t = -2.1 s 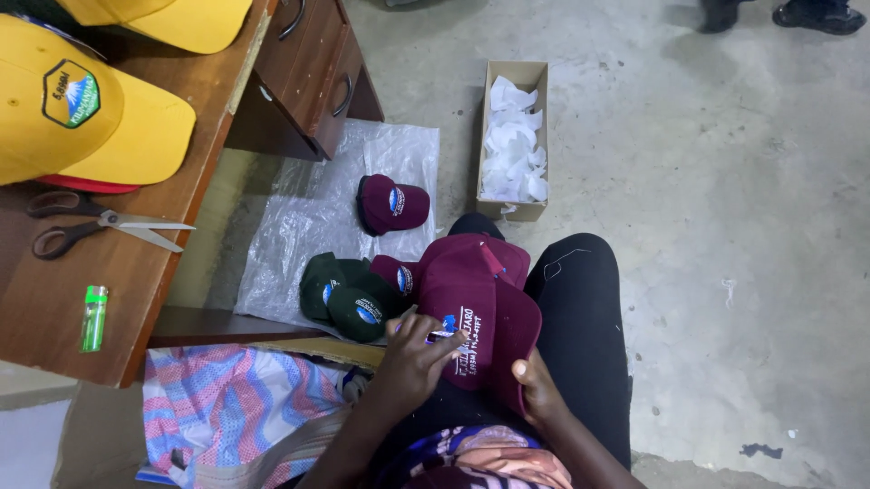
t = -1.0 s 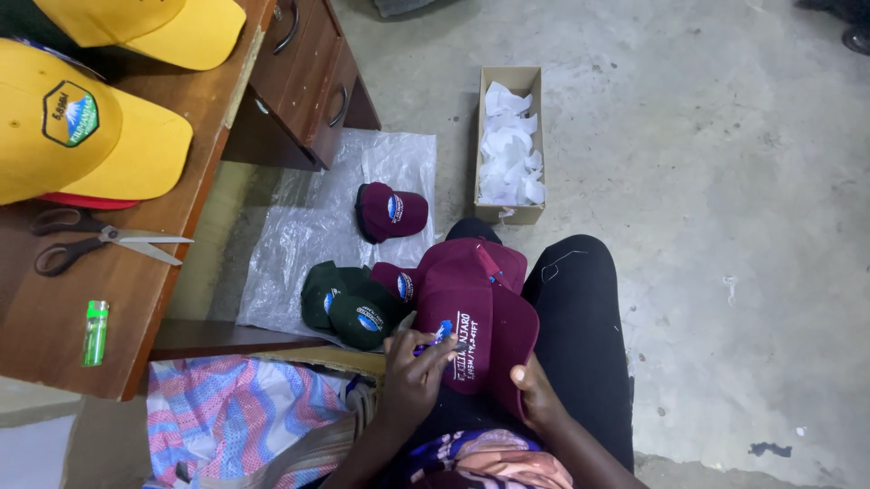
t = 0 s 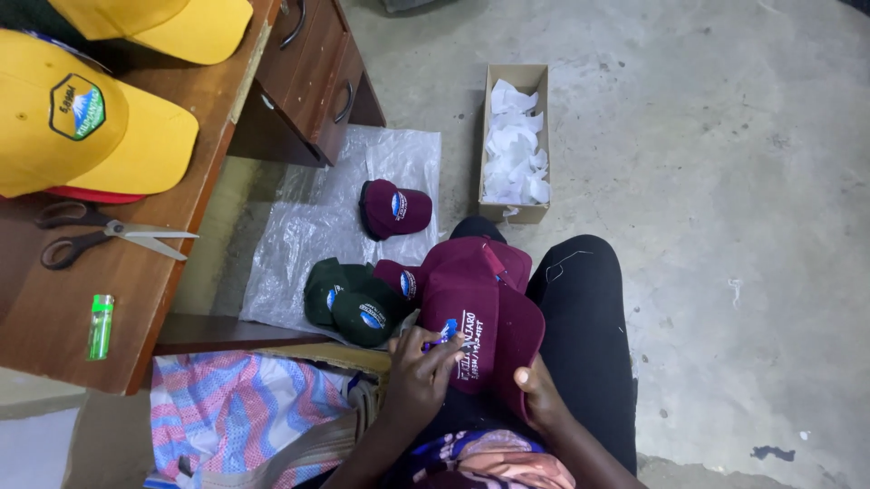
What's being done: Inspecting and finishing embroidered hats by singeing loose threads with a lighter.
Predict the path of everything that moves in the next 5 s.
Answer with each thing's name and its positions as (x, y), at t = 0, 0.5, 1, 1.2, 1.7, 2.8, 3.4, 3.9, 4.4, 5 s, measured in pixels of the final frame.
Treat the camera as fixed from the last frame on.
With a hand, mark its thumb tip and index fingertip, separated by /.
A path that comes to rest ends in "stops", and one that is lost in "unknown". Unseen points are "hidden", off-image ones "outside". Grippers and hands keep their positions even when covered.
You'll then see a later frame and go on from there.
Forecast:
left hand: (457, 359)/(463, 337) (460, 356)/(464, 336) (461, 356)/(460, 331) (454, 351)/(459, 332) (457, 354)/(459, 332) (455, 350)/(459, 329) (448, 347)/(449, 325) (455, 353)/(457, 331) stops

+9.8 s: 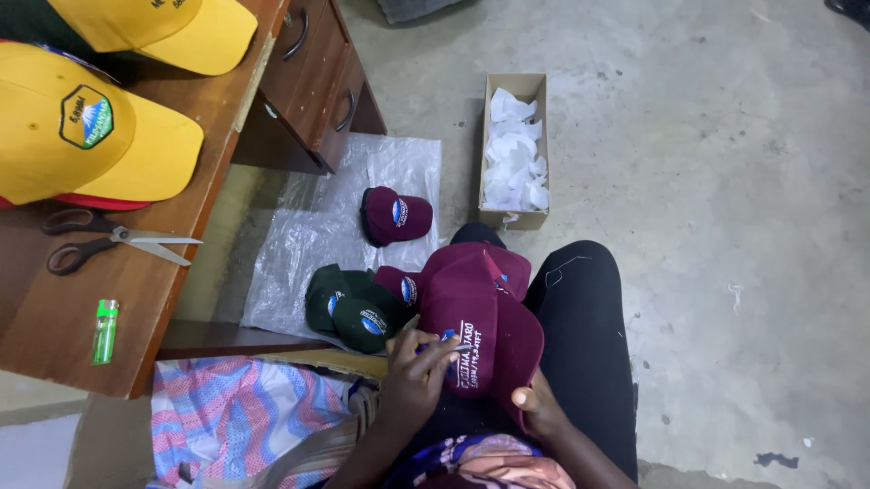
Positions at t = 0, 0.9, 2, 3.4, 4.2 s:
right hand: (515, 397)/(501, 334) (511, 396)/(502, 331) (511, 397)/(498, 333) (519, 413)/(496, 344) outside/(485, 405)

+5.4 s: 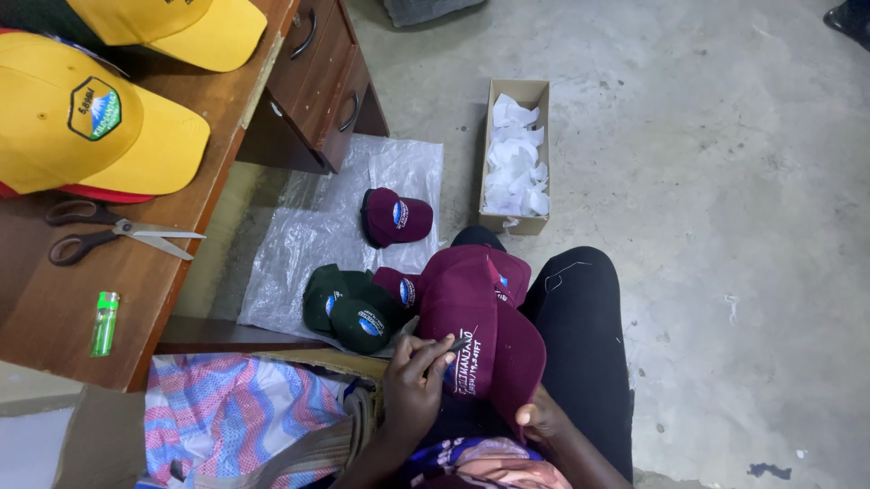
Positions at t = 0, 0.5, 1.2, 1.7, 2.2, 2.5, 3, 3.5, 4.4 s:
right hand: (510, 428)/(487, 344) (518, 419)/(495, 349) (514, 419)/(497, 350) (514, 417)/(498, 348) (516, 412)/(501, 345) (515, 412)/(504, 343) (515, 407)/(504, 342) (515, 406)/(505, 340) (519, 401)/(494, 341)

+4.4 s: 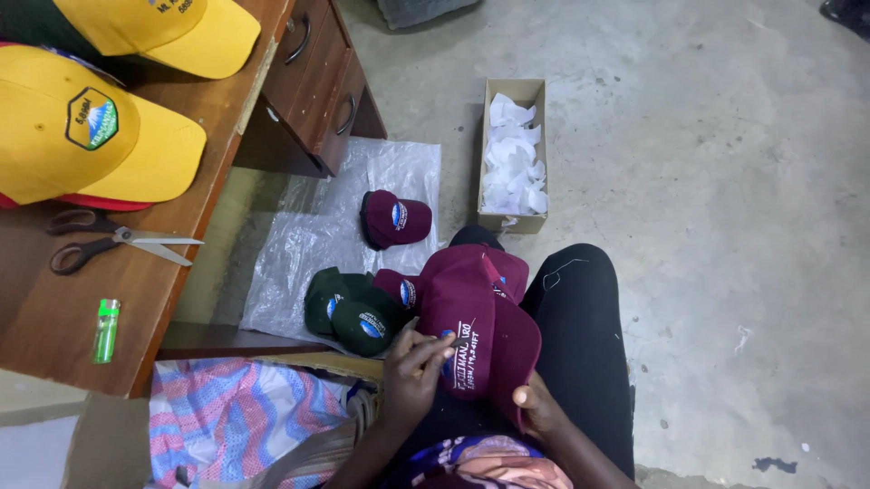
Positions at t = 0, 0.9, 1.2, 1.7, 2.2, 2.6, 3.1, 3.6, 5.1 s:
right hand: (517, 397)/(492, 339) (530, 383)/(510, 330) (529, 384)/(512, 329) (522, 384)/(499, 330) (519, 383)/(497, 330) (521, 383)/(502, 328) (520, 381)/(501, 326) (522, 382)/(502, 328) (531, 373)/(507, 337)

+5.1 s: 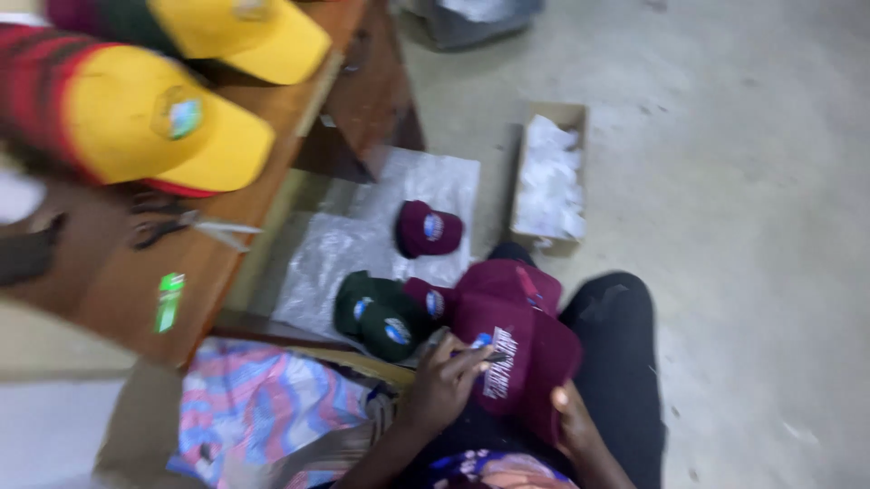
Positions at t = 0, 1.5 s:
purple thread snips: (465, 353) (197, 275)
green lighter: (169, 302) (339, 321)
left hand: (479, 364)/(487, 345) (348, 313)/(353, 288)

